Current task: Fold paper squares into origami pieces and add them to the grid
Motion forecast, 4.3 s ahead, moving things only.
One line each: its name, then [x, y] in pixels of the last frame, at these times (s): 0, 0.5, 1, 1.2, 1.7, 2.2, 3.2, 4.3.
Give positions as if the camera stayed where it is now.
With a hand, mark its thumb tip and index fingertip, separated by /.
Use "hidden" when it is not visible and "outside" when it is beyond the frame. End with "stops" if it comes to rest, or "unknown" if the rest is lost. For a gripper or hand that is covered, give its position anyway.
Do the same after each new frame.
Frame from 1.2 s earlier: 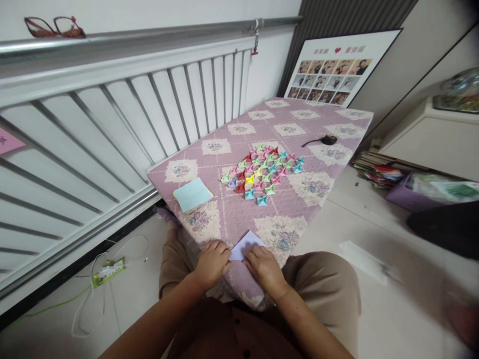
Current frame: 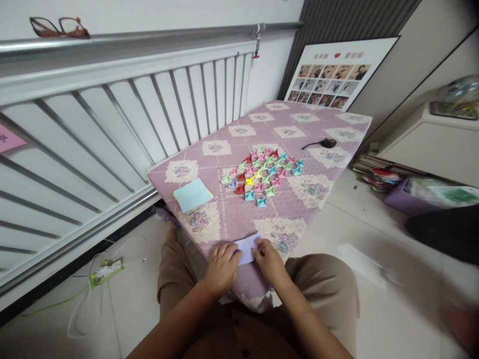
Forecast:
left hand: [237, 266]/[244, 254] [237, 262]/[241, 255] [231, 249]/[233, 249] [231, 246]/[231, 248] [232, 244]/[227, 245] [240, 257]/[244, 248] [247, 280]/[249, 257] [236, 266]/[233, 249]
right hand: [255, 249]/[255, 245] [253, 260]/[249, 259] [248, 256]/[251, 262] [249, 252]/[252, 260] [249, 252]/[253, 259] [251, 251]/[253, 256] [262, 247]/[262, 237] [253, 256]/[262, 240]

